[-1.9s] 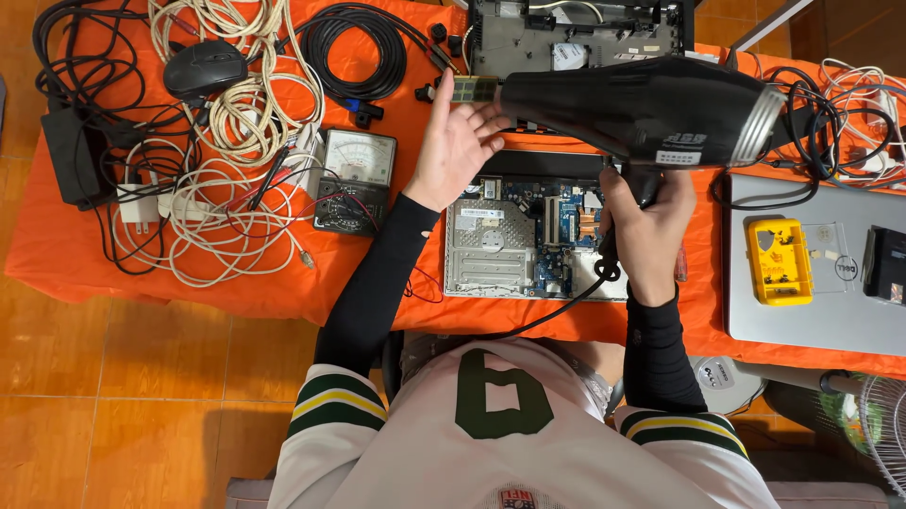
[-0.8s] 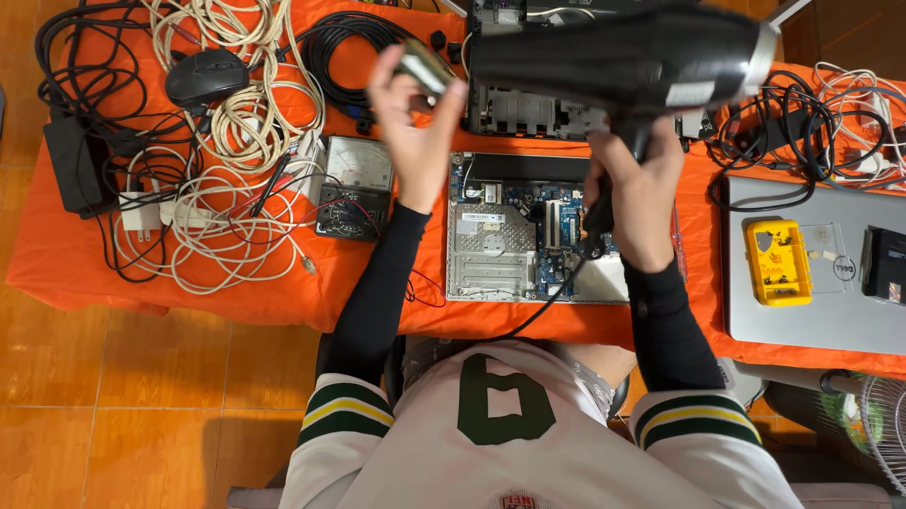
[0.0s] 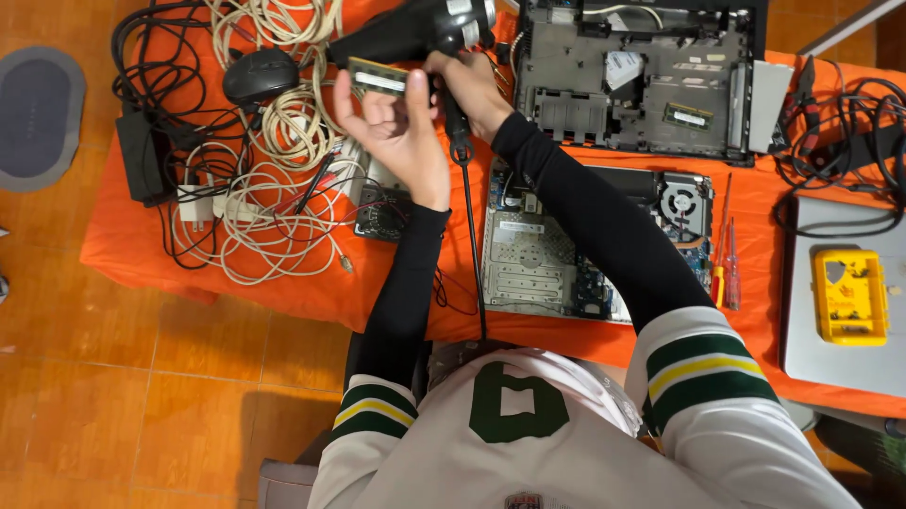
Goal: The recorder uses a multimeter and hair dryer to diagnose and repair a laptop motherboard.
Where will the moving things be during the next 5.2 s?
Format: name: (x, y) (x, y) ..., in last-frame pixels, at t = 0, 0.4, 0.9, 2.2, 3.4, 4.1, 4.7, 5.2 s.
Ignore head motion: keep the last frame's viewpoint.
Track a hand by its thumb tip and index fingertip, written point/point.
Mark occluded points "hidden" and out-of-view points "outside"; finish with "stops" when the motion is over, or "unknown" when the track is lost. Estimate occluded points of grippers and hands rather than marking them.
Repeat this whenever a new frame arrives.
black hair dryer: (425, 31) (410, 34) (450, 46) stops
green RAM stick: (378, 79) (413, 72) (558, 123) (588, 163) (586, 173) (590, 185) (574, 163) (609, 147)
left hand: (416, 82)/(344, 71) (443, 90)/(381, 60) (557, 135)/(540, 95) (591, 197)/(587, 126) (563, 159)/(577, 174) (593, 200)/(594, 153) (568, 171)/(562, 138) (560, 164)/(551, 123)
right hand: (427, 60)/(430, 74) (439, 77)/(444, 86) (584, 154)/(577, 152) (593, 199)/(601, 172) (595, 196)/(615, 156) (591, 197)/(604, 158) (590, 188)/(603, 157) (617, 172)/(632, 140)

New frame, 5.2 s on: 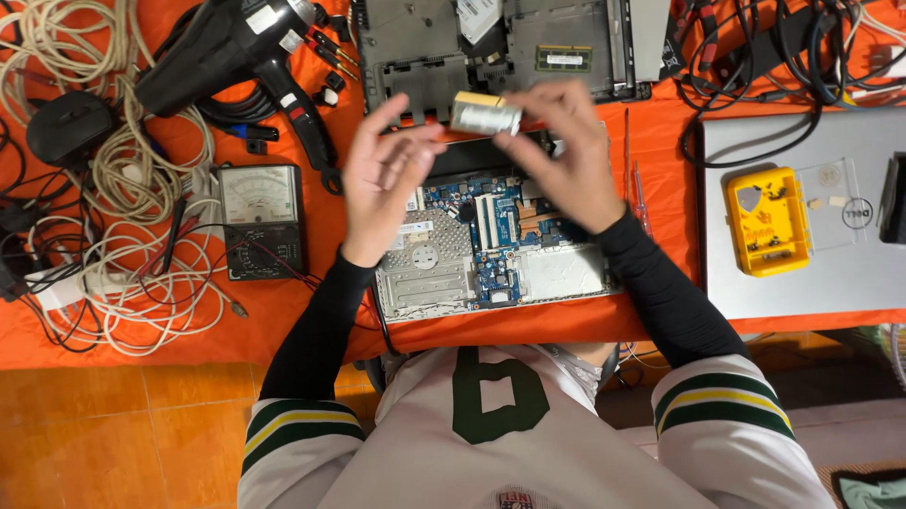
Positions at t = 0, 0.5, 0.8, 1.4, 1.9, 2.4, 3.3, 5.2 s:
green RAM stick: (486, 115) (592, 25) (570, 22) hidden hidden hidden hidden hidden
long yellow-handled screwdriver: (627, 163) (627, 163) (627, 163) (627, 163) (627, 163) (627, 163) (627, 163) (659, 104)
left hand: (424, 156)/(403, 101) (418, 134)/(406, 91) (427, 136)/(423, 101) (483, 259)/(481, 171) (385, 152)/(378, 135) (358, 160)/(371, 149) (417, 197)/(408, 167) (550, 252)/(539, 165)
right hand: (501, 146)/(508, 102) (614, 43)/(623, 16) (614, 39)/(615, 13) (613, 108)/(601, 96) (614, 132)/(593, 124) (575, 149)/(585, 125) (638, 231)/(659, 223) (762, 83)/(769, 80)

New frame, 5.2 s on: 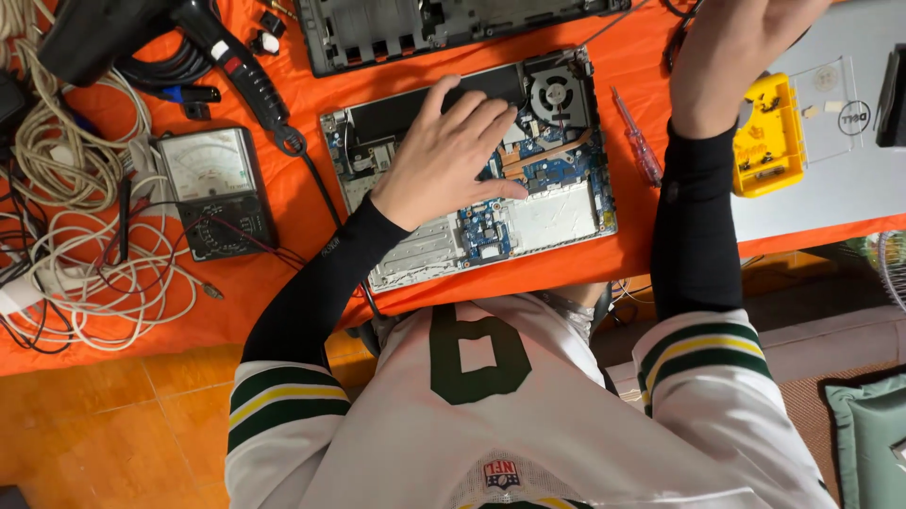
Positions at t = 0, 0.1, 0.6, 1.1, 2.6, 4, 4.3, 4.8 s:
long yellow-handled screwdriver: (630, 13) (642, 7) outside outside (531, 23) (357, 133) (353, 138) (340, 138)
left hand: (523, 200)/(503, 103) (529, 196)/(506, 102) (486, 196)/(476, 89) (387, 183)/(378, 131) (377, 174)/(355, 156) (375, 176)/(364, 165) (373, 176)/(364, 165) (374, 183)/(357, 148)
right hand: outside outside outside outside outside (403, 135)/(418, 101) (399, 140)/(414, 109) (315, 201)/(293, 171)

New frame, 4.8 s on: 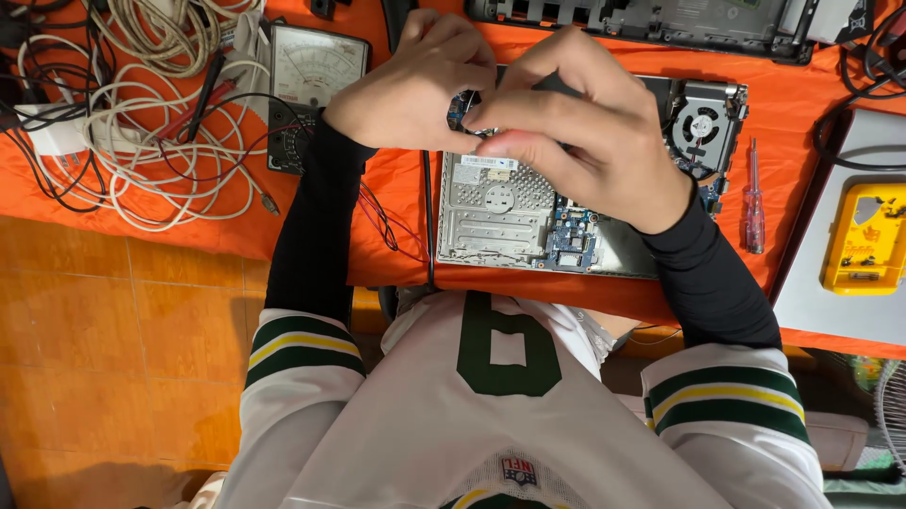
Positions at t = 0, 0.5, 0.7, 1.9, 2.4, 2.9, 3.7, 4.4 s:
long yellow-handled screwdriver: (550, 104) (515, 94) (507, 100) hidden hidden (519, 104) (516, 111) (526, 98)
left hand: (485, 148)/(484, 105) (481, 139)/(479, 105) (483, 146)/(491, 99) (471, 134)/(487, 90) (468, 132)/(472, 90) (473, 134)/(473, 96) (474, 132)/(471, 95) (476, 120)/(486, 67)
right hand: (484, 161)/(482, 120) (509, 117)/(488, 119) (490, 144)/(476, 124) (500, 148)/(479, 114) (496, 141)/(481, 111) (496, 132)/(486, 92) (498, 150)/(481, 78) (508, 128)/(479, 81)

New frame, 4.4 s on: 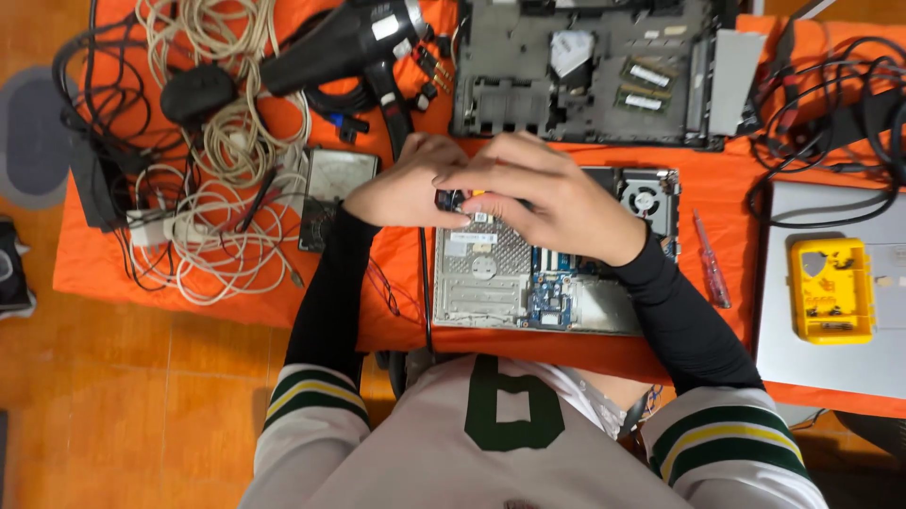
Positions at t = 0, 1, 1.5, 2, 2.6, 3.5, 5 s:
long yellow-handled screwdriver: (478, 194) (469, 198) hidden hidden (465, 192) (463, 197) (832, 298)
left hand: (467, 226)/(471, 189) (461, 220)/(480, 180) (464, 213)/(463, 190) (463, 225)/(464, 196) (462, 225)/(456, 208) (460, 226)/(457, 208) (463, 220)/(478, 173)
right hand: (472, 214)/(446, 185) (472, 221)/(444, 191) (475, 225)/(450, 202) (468, 223)/(450, 199) (468, 202)/(448, 178) (459, 211)/(449, 188) outside

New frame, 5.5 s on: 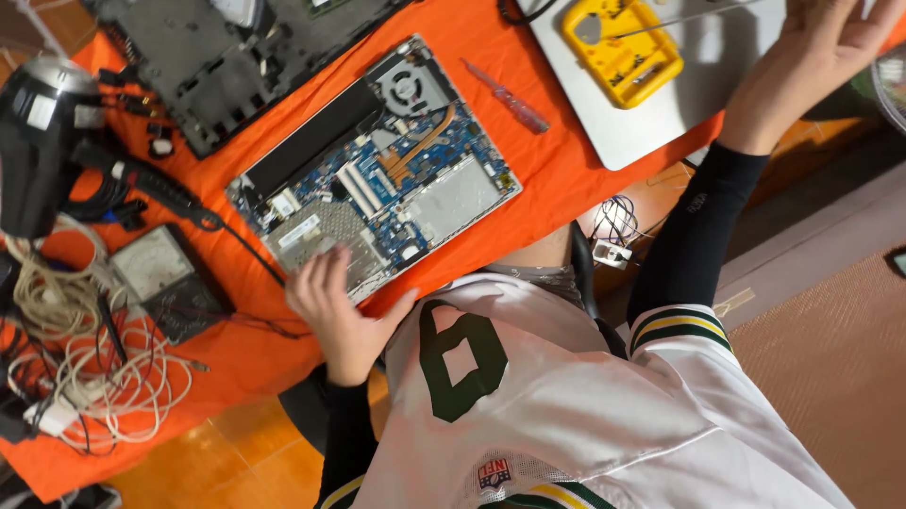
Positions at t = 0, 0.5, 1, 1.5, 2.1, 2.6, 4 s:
long yellow-handled screwdriver: (715, 13) (743, 7) (762, 9) (760, 10) (767, 9) (786, 6) (584, 72)
left hand: (407, 284)/(338, 248) (408, 264)/(355, 242) (411, 262)/(355, 237) (416, 266)/(362, 241) (411, 264)/(364, 241) (412, 261)/(364, 240) (432, 273)/(379, 234)
right hand: outside outside outside outside outside outside (616, 97)/(624, 107)

